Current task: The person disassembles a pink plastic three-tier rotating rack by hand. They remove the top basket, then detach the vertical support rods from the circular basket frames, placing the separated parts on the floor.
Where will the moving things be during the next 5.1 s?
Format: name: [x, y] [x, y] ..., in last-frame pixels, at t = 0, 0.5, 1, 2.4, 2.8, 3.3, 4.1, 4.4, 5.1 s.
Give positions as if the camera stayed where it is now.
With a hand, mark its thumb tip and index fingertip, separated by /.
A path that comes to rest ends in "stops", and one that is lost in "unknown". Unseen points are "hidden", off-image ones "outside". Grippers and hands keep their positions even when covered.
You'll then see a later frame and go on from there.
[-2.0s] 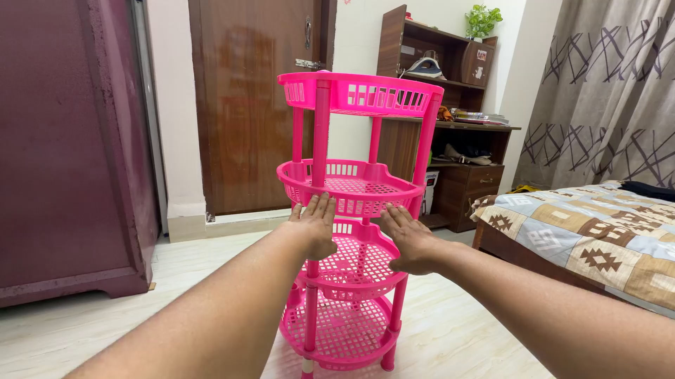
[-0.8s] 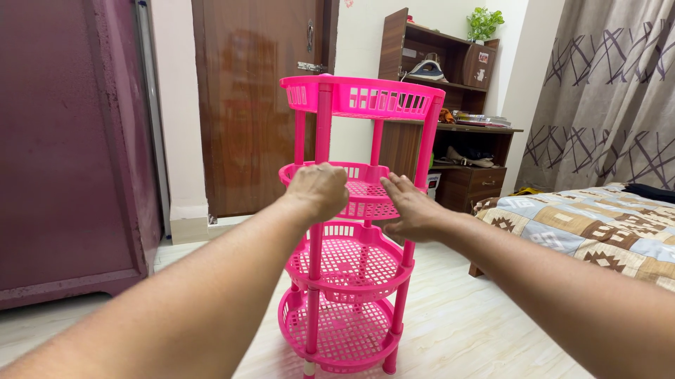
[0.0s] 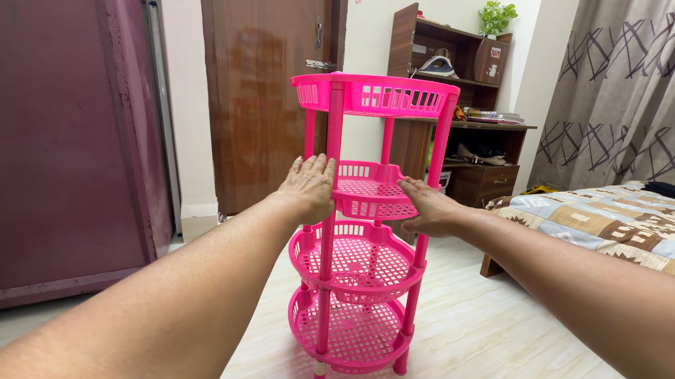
pink plastic tiered rack: [356, 256] [356, 256] [356, 256] [359, 260] [354, 255] [319, 265] [278, 292] [284, 292] [275, 305]
pink round perforated basket: [374, 97] [374, 97] [374, 97] [374, 97] [368, 108] [397, 123] [408, 210] [415, 204] [434, 273]
left hand: [329, 200]/[330, 156] [325, 201]/[326, 155] [330, 209]/[327, 163] [327, 203]/[325, 202] [330, 203]/[329, 199] [324, 176]/[320, 171] [319, 223]/[305, 211] [328, 219]/[317, 208] [352, 273]/[343, 263]
right hand: [406, 228]/[403, 179] [402, 233]/[401, 184] [392, 234]/[393, 186] [395, 171]/[413, 131] [395, 120]/[408, 79] [420, 126]/[441, 113] [420, 239]/[442, 234] [429, 235]/[449, 229] [450, 315]/[464, 307]

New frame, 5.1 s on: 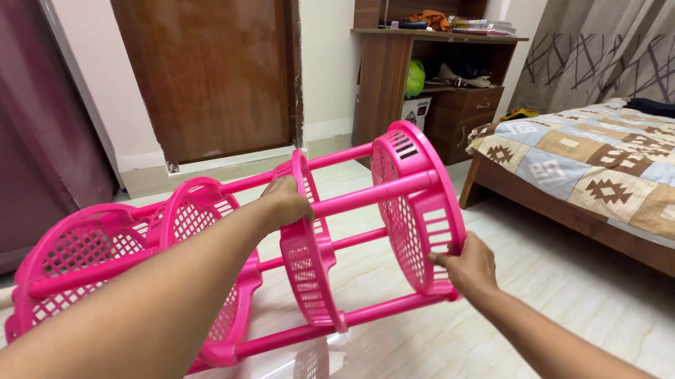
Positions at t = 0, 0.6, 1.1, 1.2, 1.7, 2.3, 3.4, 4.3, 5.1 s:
pink plastic tiered rack: [216, 263] [189, 276] [195, 278] [195, 275] [191, 276] [185, 275] [190, 280] stops
pink round perforated basket: [415, 211] [383, 275] [383, 285] [384, 283] [385, 280] [382, 284] [382, 284] [381, 289] [382, 289]
left hand: [312, 218]/[302, 206] [286, 254]/[276, 243] [291, 255]/[281, 244] [293, 254]/[284, 248] [296, 243]/[285, 231] [296, 240]/[287, 230] [346, 249]/[347, 240] [348, 266]/[347, 260] [347, 266]/[344, 257]
right hand: [431, 256]/[448, 246] [387, 315]/[399, 310] [389, 320]/[401, 312] [390, 320]/[403, 313] [389, 312]/[402, 309] [387, 310]/[402, 308] [384, 276]/[386, 276] stops

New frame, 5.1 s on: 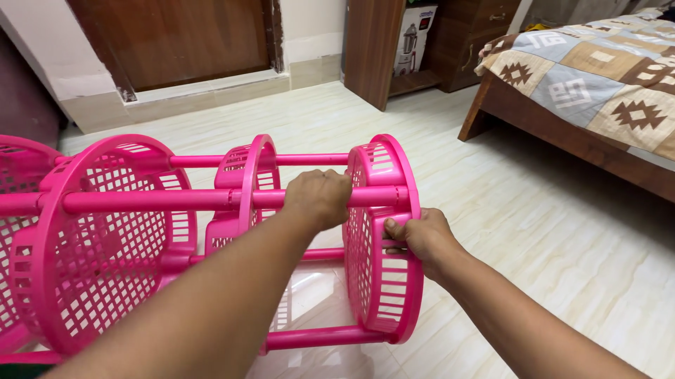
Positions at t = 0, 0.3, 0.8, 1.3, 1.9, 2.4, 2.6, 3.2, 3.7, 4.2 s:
pink plastic tiered rack: [132, 240] [128, 235] [134, 237] [128, 221] [129, 218] [131, 227] [132, 223] [127, 236] [141, 228] [118, 245]
pink round perforated basket: [381, 240] [381, 240] [383, 239] [380, 238] [381, 239] [381, 241] [375, 233] [369, 230] [383, 225] [369, 228]
left hand: [339, 213]/[335, 202] [334, 218]/[331, 215] [341, 216]/[338, 212] [334, 222]/[330, 215] [330, 218]/[325, 213] [334, 213]/[325, 212] [334, 193]/[328, 177] [302, 332]/[289, 313] [324, 274]/[305, 252] [321, 240]/[318, 232]
right hand: [385, 220]/[381, 222] [384, 222]/[381, 226] [389, 220]/[385, 225] [387, 220]/[382, 225] [387, 218]/[381, 223] [389, 218]/[386, 222] [380, 259]/[379, 250] [378, 293]/[378, 286] [385, 276]/[387, 247] [381, 249]/[375, 237]

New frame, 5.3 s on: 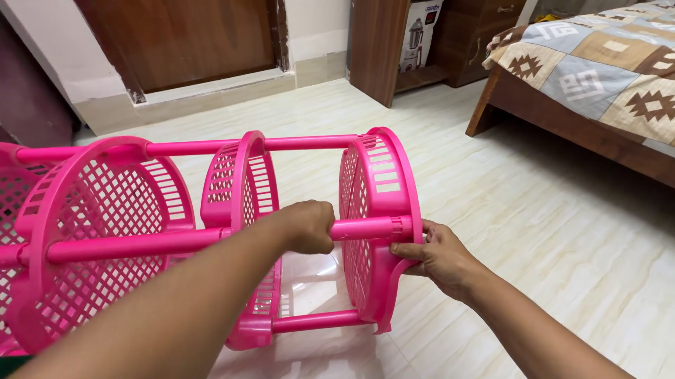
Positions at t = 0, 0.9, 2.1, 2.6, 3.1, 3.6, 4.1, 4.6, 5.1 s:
pink plastic tiered rack: [124, 237] [135, 227] [130, 221] [127, 233] [124, 233] [122, 232] [126, 232] [125, 234] [136, 209]
pink round perforated basket: [378, 226] [377, 222] [359, 233] [375, 226] [371, 223] [379, 226] [377, 226] [377, 224] [362, 239]
left hand: [321, 247]/[319, 244] [328, 236]/[328, 226] [299, 290]/[278, 268] [316, 248]/[321, 226] [327, 236]/[326, 230] [322, 239]/[321, 230] [320, 233]/[320, 226] [297, 227]/[326, 193] [268, 331]/[272, 292]
right hand: [392, 246]/[388, 231] [383, 244]/[377, 241] [379, 258]/[367, 263] [398, 230]/[391, 232] [395, 251]/[386, 247] [403, 251]/[392, 248] [397, 261]/[395, 252] [394, 288]/[386, 285] [370, 224]/[362, 236]

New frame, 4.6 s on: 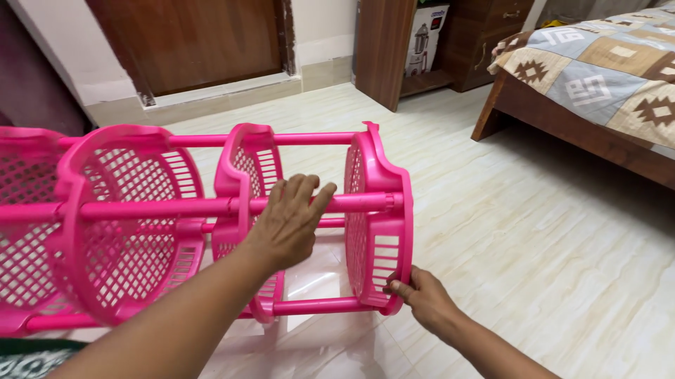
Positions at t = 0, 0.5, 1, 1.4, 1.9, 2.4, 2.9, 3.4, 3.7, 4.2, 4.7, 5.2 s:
pink plastic tiered rack: [137, 221] [145, 201] [149, 206] [113, 235] [119, 232] [116, 234] [109, 241] [101, 239] [99, 240] [100, 241] [102, 240] [89, 257]
pink round perforated basket: [377, 219] [361, 232] [377, 227] [366, 222] [364, 217] [368, 217] [369, 217] [365, 219] [366, 221] [367, 220] [374, 220] [374, 227]
left hand: [299, 219]/[327, 187] [270, 321]/[274, 284] [298, 296]/[286, 277] [297, 275]/[285, 262] [317, 243]/[315, 244] [315, 263]/[311, 259] [316, 267]/[314, 260] [320, 279]/[318, 264] [321, 279]/[319, 264] [321, 281]/[321, 266] [320, 278]/[320, 264] [325, 315]/[323, 306]
right hand: [393, 281]/[385, 279] [369, 216]/[362, 229] [374, 268]/[375, 246] [386, 259]/[385, 248] [380, 258]/[376, 247] [395, 258]/[387, 248] [392, 262]/[384, 246] [365, 207]/[371, 199] [368, 204]/[379, 200] [368, 206]/[384, 196] [380, 208]/[393, 200] [379, 184]/[380, 182]

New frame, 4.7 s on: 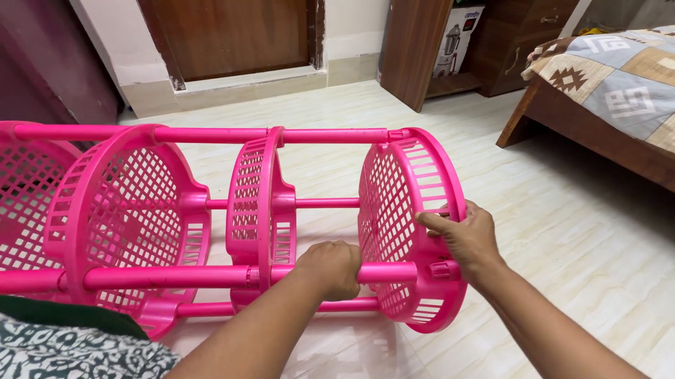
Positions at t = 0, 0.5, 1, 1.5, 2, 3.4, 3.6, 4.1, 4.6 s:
pink plastic tiered rack: [139, 226] [126, 242] [178, 244] [163, 255] [144, 228] [172, 217] [176, 209] [185, 214] [192, 211]
pink round perforated basket: [410, 228] [411, 236] [397, 232] [387, 243] [386, 222] [412, 225] [422, 225] [443, 222] [505, 220]
left hand: [349, 283]/[349, 268] [351, 321]/[348, 310] [325, 343]/[332, 316] [233, 145]/[210, 137] [231, 147]/[212, 152] [340, 171]/[334, 155] [339, 169]/[334, 153] [269, 165]/[279, 120] [252, 170]/[247, 149]
right hand: [419, 217]/[432, 208] [421, 192]/[420, 188] [414, 279]/[412, 265] [387, 184]/[388, 183] [395, 196]/[392, 193] [432, 182]/[426, 188] [451, 185]/[446, 192] [478, 188]/[474, 187] [515, 214]/[517, 205]

